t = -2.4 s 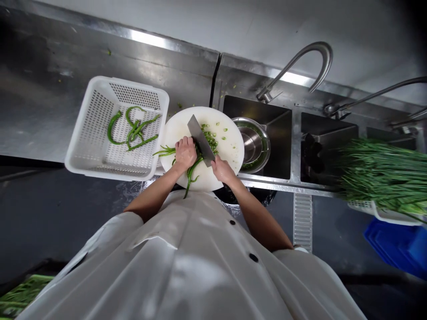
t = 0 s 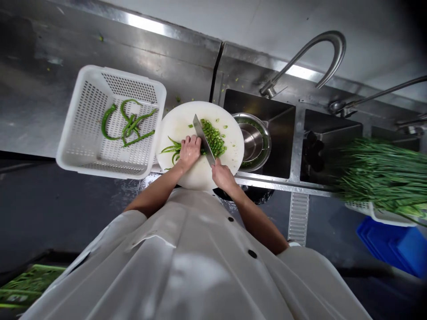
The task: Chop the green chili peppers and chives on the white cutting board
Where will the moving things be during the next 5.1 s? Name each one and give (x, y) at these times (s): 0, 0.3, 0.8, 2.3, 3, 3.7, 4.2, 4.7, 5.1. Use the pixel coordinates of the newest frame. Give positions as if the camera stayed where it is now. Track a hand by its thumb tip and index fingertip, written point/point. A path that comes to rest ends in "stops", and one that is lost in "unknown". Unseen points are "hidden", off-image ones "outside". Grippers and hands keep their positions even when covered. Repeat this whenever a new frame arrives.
steel cleaver: (204, 140) (205, 145) (201, 145) (201, 148) (193, 152) (188, 150) (193, 148) (200, 149) (196, 150)
bunch of green chili peppers: (187, 149) (186, 148) (184, 152) (183, 151) (180, 159) (179, 160) (182, 152) (186, 154) (186, 155)
left hand: (196, 145)/(198, 144) (196, 145)/(198, 144) (192, 147)/(194, 146) (185, 147)/(189, 145) (187, 153)/(186, 151) (180, 152)/(182, 151) (185, 159)/(183, 149) (190, 159)/(189, 144) (186, 155)/(187, 150)
right hand: (215, 167)/(216, 164) (216, 170)/(216, 167) (213, 171)/(214, 168) (213, 175)/(214, 170) (207, 177)/(206, 172) (202, 175)/(203, 172) (206, 169)/(208, 163) (213, 173)/(214, 165) (213, 176)/(212, 168)

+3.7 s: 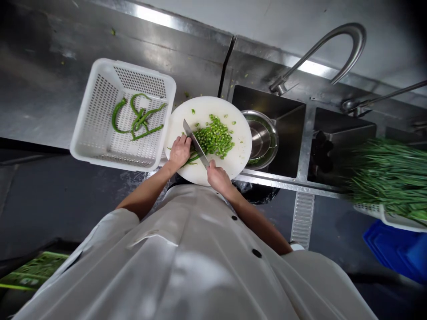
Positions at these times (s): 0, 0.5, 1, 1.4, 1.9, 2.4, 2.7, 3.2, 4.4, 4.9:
steel cleaver: (196, 144) (201, 142) (208, 143) (205, 144) (201, 148) (197, 146) (198, 151) (194, 150) (206, 151) (199, 152)
bunch of green chili peppers: (186, 154) (189, 146) (193, 148) (193, 149) (193, 152) (192, 153) (192, 154) (191, 156) (194, 151) (193, 152)
left hand: (188, 146)/(190, 145) (192, 154)/(191, 143) (197, 154)/(197, 138) (194, 150)/(195, 145) (192, 150)/(195, 148) (191, 152)/(194, 152) (190, 155)/(192, 154) (190, 157)/(192, 158) (194, 155)/(195, 152) (190, 157)/(192, 159)
right hand: (209, 169)/(210, 167) (214, 163)/(215, 158) (221, 167)/(221, 160) (220, 170)/(219, 162) (215, 170)/(214, 164) (212, 169)/(212, 164) (213, 172)/(212, 167) (212, 174)/(211, 170) (220, 174)/(221, 167) (215, 174)/(215, 170)

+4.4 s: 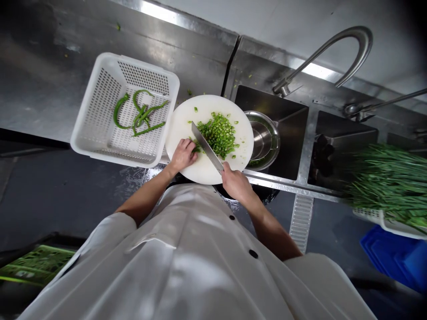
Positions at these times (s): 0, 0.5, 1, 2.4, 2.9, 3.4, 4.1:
steel cleaver: (207, 148) (201, 149) (199, 150) (204, 153) (211, 153) stops
bunch of green chili peppers: (195, 148) (195, 150) (193, 154) (217, 132) stops
left hand: (195, 152)/(197, 149) (192, 155)/(193, 156) (189, 157)/(191, 160) (118, 114)/(115, 108) (119, 106)/(123, 103) unknown

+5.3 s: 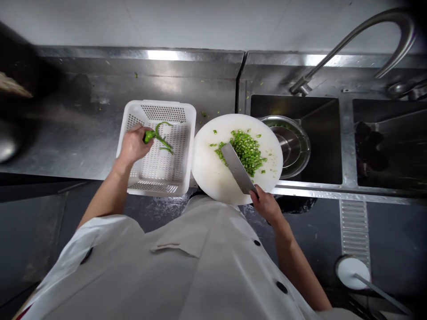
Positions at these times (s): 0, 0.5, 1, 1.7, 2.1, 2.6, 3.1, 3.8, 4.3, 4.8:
steel cleaver: (238, 168) (220, 175) (232, 168) (247, 158) (253, 154) (250, 163) (248, 164) (250, 167) (243, 161) (243, 162)
bunch of green chili peppers: (246, 151) (246, 151) (249, 149) (252, 146) stops
bunch of green chili peppers: (152, 136) (160, 148) (153, 143) (224, 168) (215, 154) (219, 166) (215, 162) stops
left hand: (152, 139)/(153, 133) (168, 151)/(171, 147) (162, 146)/(160, 142) (227, 174)/(234, 165) (232, 154)/(229, 149) (232, 181)/(228, 159) (233, 168)/(226, 154) (230, 160)/(230, 157) stops
right hand: (250, 192)/(251, 186) (238, 195)/(237, 195) unknown

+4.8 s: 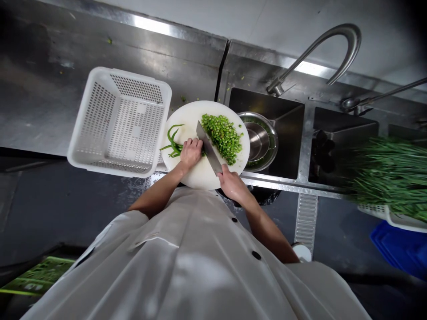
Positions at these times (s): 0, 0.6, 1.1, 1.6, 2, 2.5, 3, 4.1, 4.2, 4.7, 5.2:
steel cleaver: (209, 148) (207, 150) (201, 148) (203, 151) (204, 153) (211, 146) (202, 146) (201, 153) (197, 153) (203, 152) (198, 157)
left hand: (198, 148)/(200, 147) (192, 148)/(195, 147) (192, 148)/(196, 148) (191, 148)/(194, 147) (190, 148)/(193, 148) (195, 145)/(200, 143) (196, 149)/(198, 149) (188, 152)/(191, 153) (188, 153)/(191, 154) (182, 153)/(183, 151) (188, 161)/(188, 156)
right hand: (218, 174)/(219, 171) (215, 176)/(217, 172) (212, 176)/(214, 173) (211, 175)/(213, 171) (209, 175)/(211, 172) (219, 171)/(221, 166) (214, 175)/(215, 170) (211, 180)/(213, 176) (209, 180)/(211, 175) (215, 179)/(217, 173) (213, 185)/(215, 180)

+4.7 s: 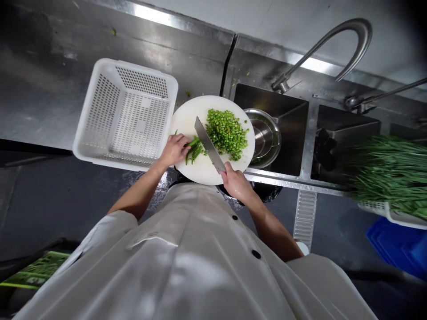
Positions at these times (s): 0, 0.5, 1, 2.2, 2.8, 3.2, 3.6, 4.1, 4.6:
steel cleaver: (209, 146) (204, 151) (200, 151) (206, 152) (201, 147) (198, 151) (194, 155) (204, 149) (200, 152)
left hand: (188, 147)/(189, 146) (194, 155)/(193, 151) (191, 156)/(192, 153) (197, 158)/(198, 155) (193, 158)/(194, 157) (190, 159)/(191, 157) (186, 160)/(187, 159) (195, 158)/(195, 155) (190, 160)/(191, 158)
right hand: (222, 173)/(224, 168) (220, 179)/(221, 174) (214, 175)/(215, 171) (220, 176)/(221, 171) (213, 174)/(215, 167) (210, 176)/(211, 170) (208, 179)/(209, 173) (218, 174)/(219, 169) (214, 177)/(215, 172)

